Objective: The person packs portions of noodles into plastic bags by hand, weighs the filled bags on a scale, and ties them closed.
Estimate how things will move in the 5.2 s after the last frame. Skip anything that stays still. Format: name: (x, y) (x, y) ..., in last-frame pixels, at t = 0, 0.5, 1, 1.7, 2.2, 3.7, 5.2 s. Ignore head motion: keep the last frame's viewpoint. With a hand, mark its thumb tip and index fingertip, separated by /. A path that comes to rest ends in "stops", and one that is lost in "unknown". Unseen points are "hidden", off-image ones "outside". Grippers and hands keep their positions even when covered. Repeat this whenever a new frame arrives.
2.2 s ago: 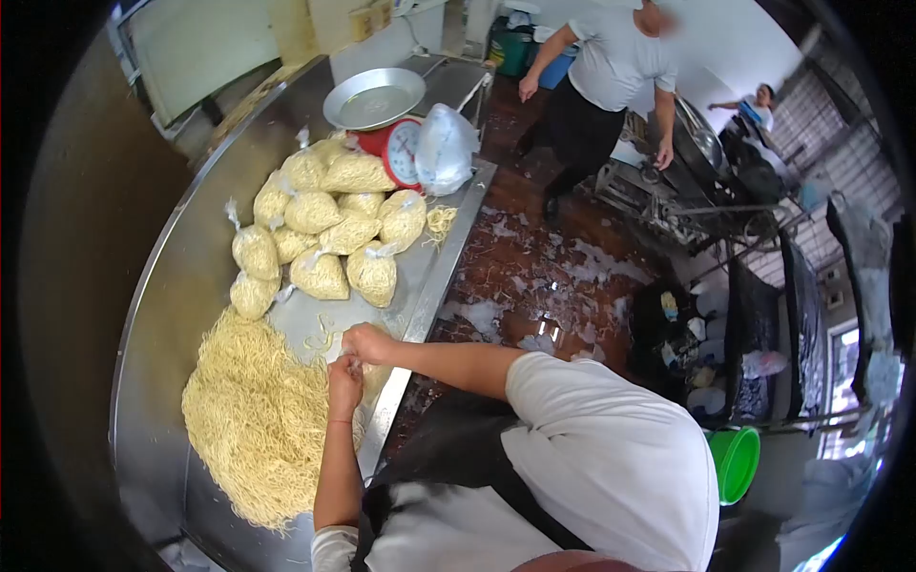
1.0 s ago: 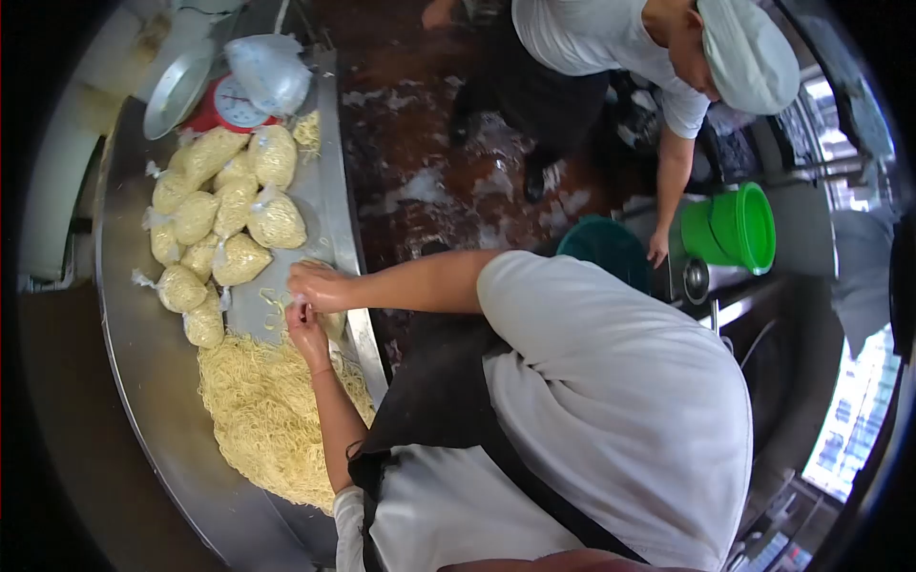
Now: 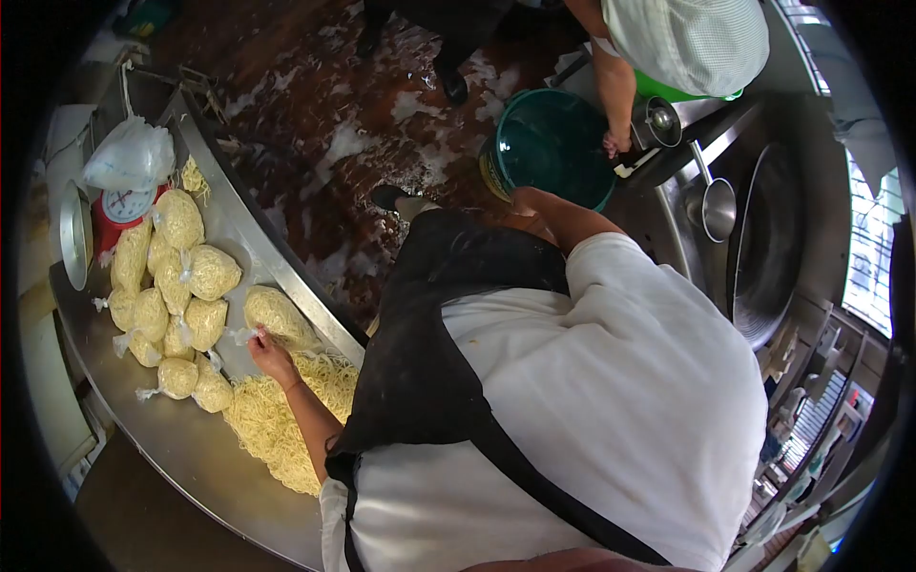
clear plastic bag of noodles: (278, 317) (280, 317) (281, 314) (293, 297) stops
right hand: (509, 213)/(516, 211) (507, 194)/(503, 191) (502, 194)/(501, 188) (487, 181)/(490, 178) unknown

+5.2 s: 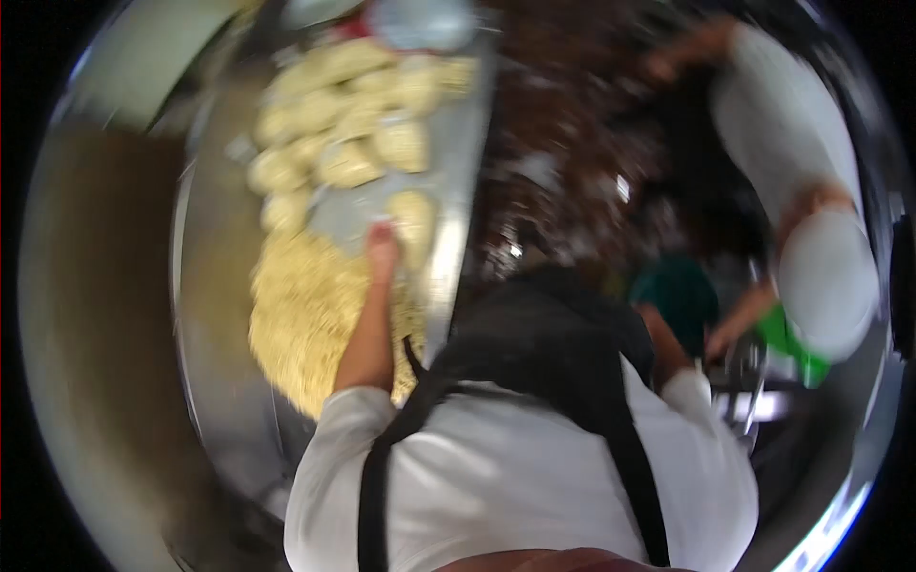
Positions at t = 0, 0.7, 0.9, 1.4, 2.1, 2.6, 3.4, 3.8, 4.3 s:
clear plastic bag of noodles: (411, 226) (261, 135) (284, 151) stops
clear plastic bag of noodles: hidden hidden hidden outside (406, 91) (314, 263) (354, 467) (304, 455) (203, 441)
handful of yellow noodles: hidden hidden hidden hidden hidden hidden (277, 364) (201, 414) (237, 470)
left hand: (379, 224)/(382, 228) (191, 115)/(182, 120) (310, 122)/(296, 120) (413, 160)/(410, 158) (377, 109)/(376, 101) (287, 313)/(288, 311) (351, 510)/(341, 500) (297, 494)/(293, 488) (215, 470)/(217, 467)
right hand: (629, 308)/(626, 306) (523, 117)/(521, 112) (468, 23)/(464, 5) outside (386, 53)/(386, 59) (339, 190)/(324, 189) (280, 359)/(265, 350) (173, 407)/(163, 399) (226, 471)/(211, 459)

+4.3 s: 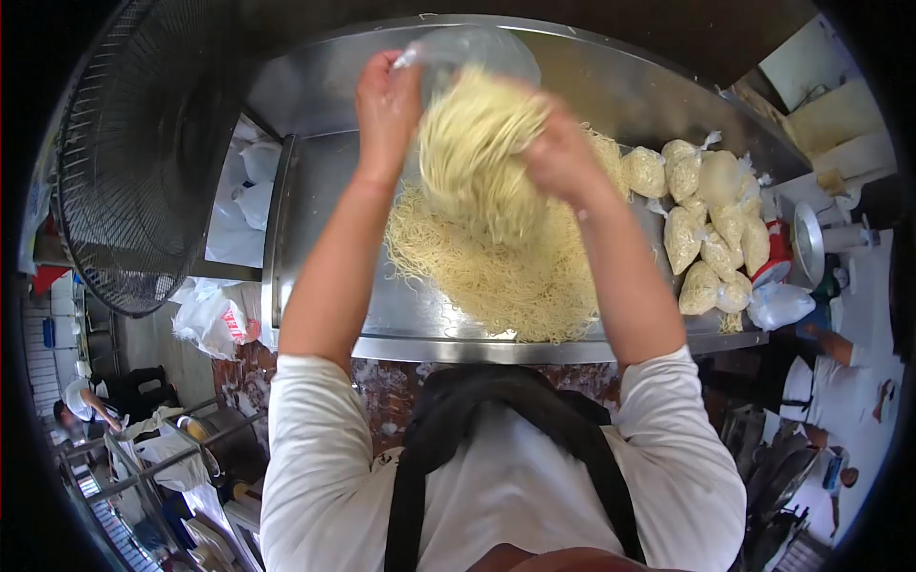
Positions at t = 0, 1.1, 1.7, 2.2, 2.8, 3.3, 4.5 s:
clear plastic bag of noodles: (479, 60) (352, 206) (353, 214) (357, 214) (360, 212) (358, 213) (325, 233)
handful of yellow noodles: (479, 150) (355, 207) (351, 215) (353, 215) (355, 214) (353, 214) hidden
left hand: (412, 68)/(409, 70) (357, 243)/(358, 240) (342, 247)/(343, 249) (343, 245)/(348, 248) (352, 248)/(357, 248) (370, 243)/(365, 243) (315, 247)/(324, 228)
right hand: (486, 127)/(488, 88) (380, 225)/(373, 216) (406, 223)/(398, 214) (449, 180)/(443, 185) (707, 137)/(694, 131) (412, 240)/(399, 226) (494, 189)/(492, 178)

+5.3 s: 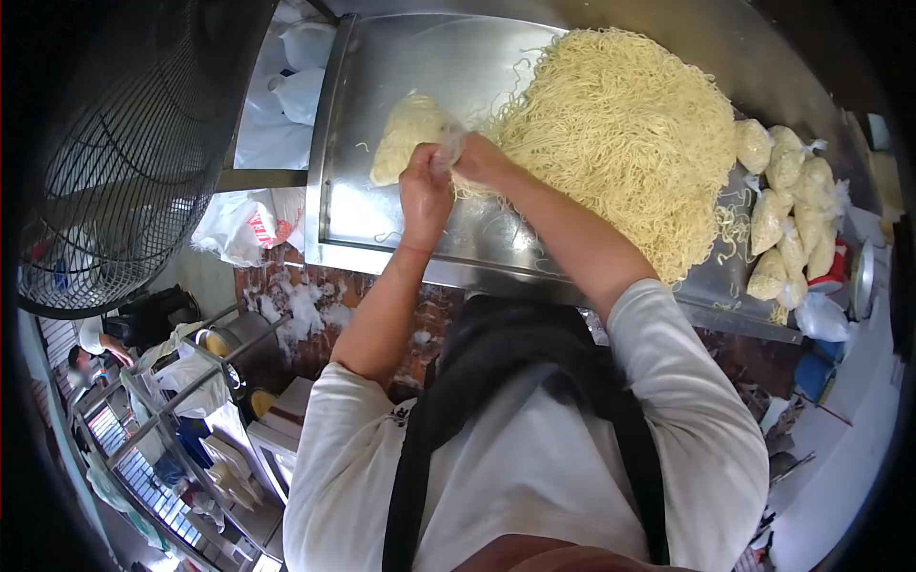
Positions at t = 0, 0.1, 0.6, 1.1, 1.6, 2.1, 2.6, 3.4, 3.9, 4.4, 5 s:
clear plastic bag of noodles: (415, 137) (429, 138) (477, 140) (491, 177) (472, 214) (457, 184) (438, 160) (437, 160) (437, 172) (430, 194) (748, 353)
left hand: (444, 166)/(443, 159) (462, 167)/(465, 160) (429, 116)/(457, 116) (503, 179)/(501, 133) (476, 181)/(475, 164) (456, 171)/(466, 150) (410, 188)/(408, 184) (458, 186)/(465, 157) (409, 196)/(415, 179) (382, 172)/(401, 169) (749, 315)/(747, 316)
right hand: (446, 157)/(443, 145) (442, 124)/(446, 113) (499, 167)/(492, 146) (568, 179)/(549, 154) (517, 162)/(508, 132) (616, 89)/(622, 71) (489, 174)/(482, 147) (478, 188)/(471, 161) (558, 127)/(552, 128) (426, 156)/(425, 111) (787, 335)/(792, 314)

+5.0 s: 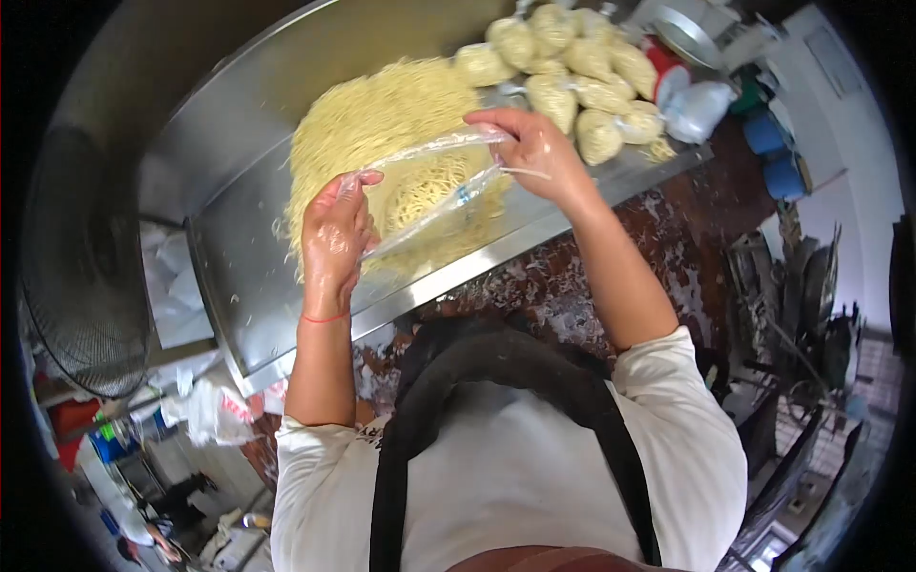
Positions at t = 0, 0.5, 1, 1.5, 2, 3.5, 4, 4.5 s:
clear plastic bag of noodles: (429, 197) (607, 166) (728, 30) (726, 46) (728, 52) (578, 177) (563, 182) (541, 176)
left hand: (357, 181)/(379, 181) (584, 112)/(589, 119) (702, 6)/(706, 10) (720, 12)/(711, 12) (722, 25)/(710, 22) (511, 145)/(520, 154) (561, 179)/(549, 156) (522, 151)/(526, 154)
right hand: (486, 139)/(472, 123) (643, 134)/(635, 131) (779, 77)/(779, 65) (726, 140)/(722, 125) (727, 186)/(721, 174) (624, 168)/(620, 154) (549, 198)/(536, 178) (528, 194)/(530, 176)

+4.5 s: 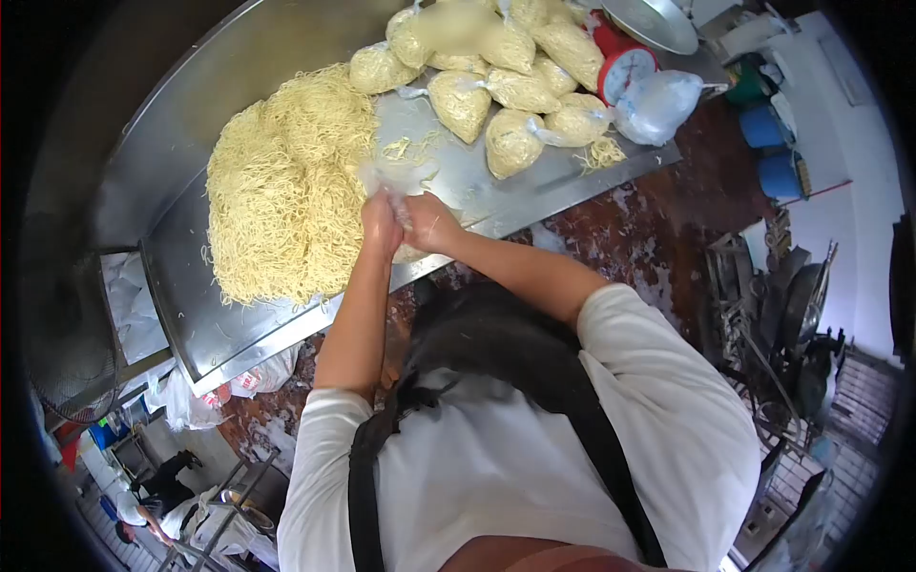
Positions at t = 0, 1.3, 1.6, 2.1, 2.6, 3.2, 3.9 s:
clear plastic bag of noodles: (404, 214) (419, 198) (416, 198) (417, 216) (427, 213) (492, 105) (517, 18)
left hand: (384, 185)/(389, 188) (420, 206)/(429, 215) (414, 214)/(413, 215) (403, 205)/(406, 201) (417, 192)/(418, 185) (505, 58)/(504, 56) (555, 60)/(550, 52)
right hand: (399, 230)/(403, 208) (444, 222)/(439, 224) (430, 198)/(428, 198) (410, 195)/(401, 176) (424, 200)/(420, 191) (657, 74)/(669, 60) (741, 77)/(736, 75)

